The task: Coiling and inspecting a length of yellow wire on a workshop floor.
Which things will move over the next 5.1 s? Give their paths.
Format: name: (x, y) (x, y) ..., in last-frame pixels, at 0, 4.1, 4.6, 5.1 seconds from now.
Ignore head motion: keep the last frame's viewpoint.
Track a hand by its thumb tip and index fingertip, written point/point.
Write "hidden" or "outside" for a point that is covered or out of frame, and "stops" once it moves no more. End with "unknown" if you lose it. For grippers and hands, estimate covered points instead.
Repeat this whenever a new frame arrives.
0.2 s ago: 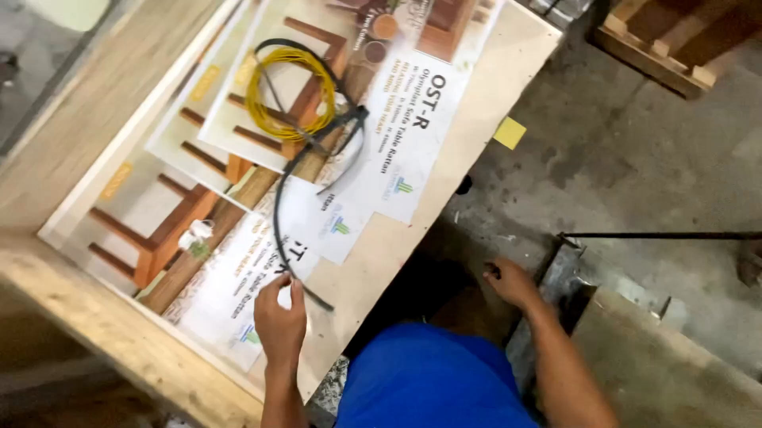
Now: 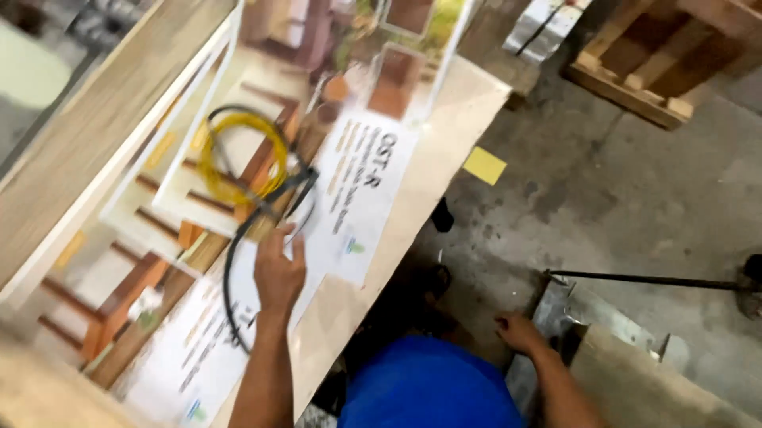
coil of yellow wire: (243, 158) outside outside outside
left hand: (295, 232)/(289, 222) outside outside outside

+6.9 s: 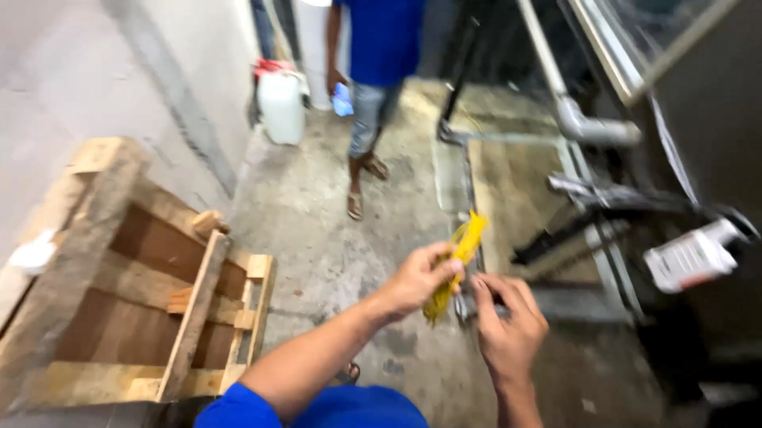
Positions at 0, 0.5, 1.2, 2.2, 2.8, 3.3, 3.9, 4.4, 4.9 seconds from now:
coil of yellow wire: (456, 265) (442, 284) (439, 308) (431, 296) (449, 301) (435, 275) (473, 281) (459, 286) (451, 294)
left hand: (457, 269)/(467, 261) (442, 291)/(442, 291) (440, 287)/(427, 301) (434, 272)/(423, 293) (441, 265)/(458, 264) (448, 282)/(454, 253) (414, 263)/(413, 244) (410, 249)/(426, 262) (404, 253)/(414, 273)
right hand: (476, 287)/(479, 277) (500, 293)/(508, 283) (501, 302)/(505, 290) (480, 307)/(482, 290) (505, 282)/(506, 267) (468, 309)/(469, 290) (533, 314)/(530, 303) (515, 320)/(512, 306) (508, 328)/(502, 313)

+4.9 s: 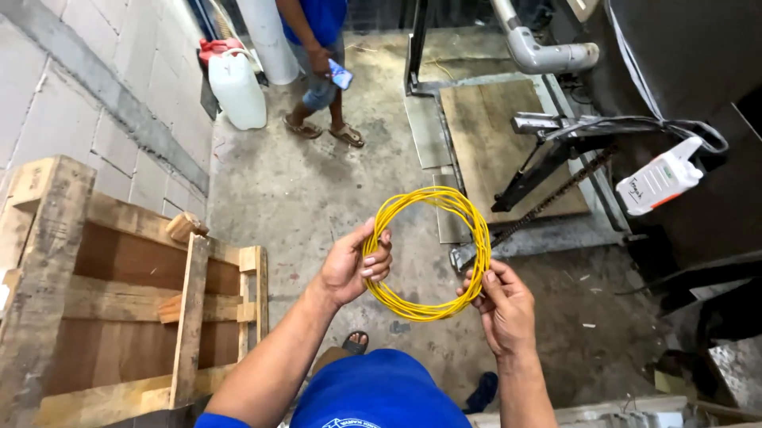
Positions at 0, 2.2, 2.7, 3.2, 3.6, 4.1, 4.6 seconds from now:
coil of yellow wire: (425, 253) (421, 300) (422, 303) (409, 300) (377, 291) (289, 228) (283, 170)
left hand: (368, 221)/(382, 240) (403, 270)/(421, 284) (405, 274)/(420, 287) (381, 260)/(385, 276) (337, 250)/(342, 264) (246, 214)/(259, 219) (234, 156)/(248, 163)

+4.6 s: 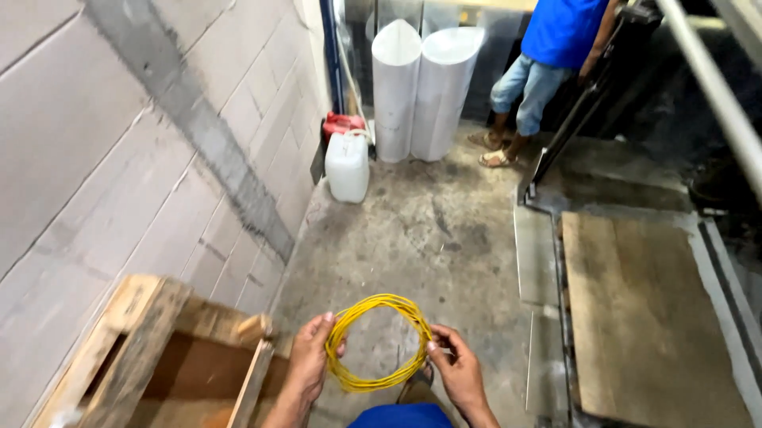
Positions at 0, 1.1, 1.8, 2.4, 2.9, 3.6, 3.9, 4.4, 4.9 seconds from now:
coil of yellow wire: (379, 342) (353, 94) (386, 67) (423, 33) (439, 42) (456, 10) (465, 7) (451, 20) (447, 22)
left hand: (330, 317)/(342, 324) (338, 87)/(351, 83) (349, 50)/(360, 61) (421, 16)/(423, 7) (444, 18)/(443, 22) outside/(459, 9) (460, 13)/(464, 17) (445, 12)/(451, 18) (458, 8)/(459, 15)
right hand: (429, 349)/(430, 330) (396, 153)/(399, 142) (429, 61)/(424, 66) (449, 31)/(442, 34) (469, 31)/(467, 36) (463, 18)/(467, 17) (465, 12)/(470, 11) (470, 24)/(466, 25) (452, 34)/(455, 29)

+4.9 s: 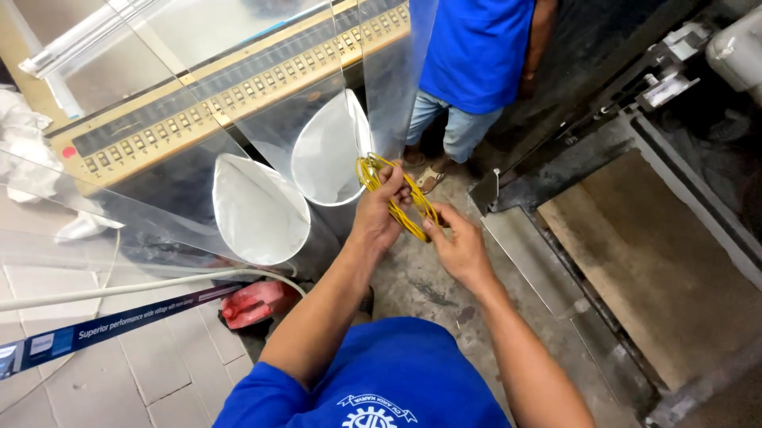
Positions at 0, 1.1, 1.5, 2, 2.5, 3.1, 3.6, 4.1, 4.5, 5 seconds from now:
coil of yellow wire: (396, 197) (397, 201) (394, 217) (439, 214) (460, 244) (442, 240) (442, 228) (432, 231) (435, 245) (439, 219)
left hand: (399, 165)/(401, 164) (415, 183)/(415, 176) (401, 180)/(408, 187) (428, 213)/(420, 206) (416, 215)/(423, 214) (420, 215)/(423, 201) (412, 210)/(419, 202) (414, 202)/(421, 193) (421, 204)/(425, 202) (414, 206)/(413, 178)
right hand: (426, 222)/(423, 209) (425, 224)/(423, 207) (411, 237)/(404, 228) (417, 235)/(410, 242) (407, 245)/(400, 256) (422, 237)/(417, 258) (418, 245)/(408, 245) (425, 237)/(413, 249) (427, 237)/(418, 252) (451, 217)/(438, 231)

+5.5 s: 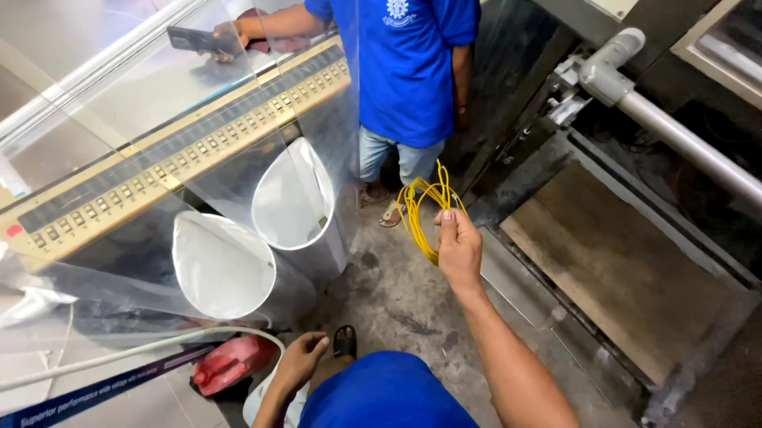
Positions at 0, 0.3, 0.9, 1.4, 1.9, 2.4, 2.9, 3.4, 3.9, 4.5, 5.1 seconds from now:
coil of yellow wire: (429, 216) (409, 231) (400, 242) (401, 240) (396, 247) (406, 242) (414, 248) (410, 253) (413, 245) (445, 227) (442, 232)
left hand: (324, 343)/(324, 340) (374, 242)/(380, 235) (393, 214)/(393, 207) (385, 211)/(386, 206) (379, 225)/(383, 208) (382, 207)/(391, 208) (391, 216)/(397, 220) (397, 225)/(395, 232) (356, 213)/(353, 191) outside (312, 360)/(311, 356)
right hand: (447, 216)/(436, 225) (429, 226)/(415, 235) (418, 226)/(410, 217) (435, 214)/(424, 213) (430, 217)/(423, 215) (444, 214)/(431, 218) (445, 222)/(433, 225) (443, 225)/(433, 231) (460, 229)/(449, 233) (489, 219)/(480, 219) (489, 223)/(479, 224)

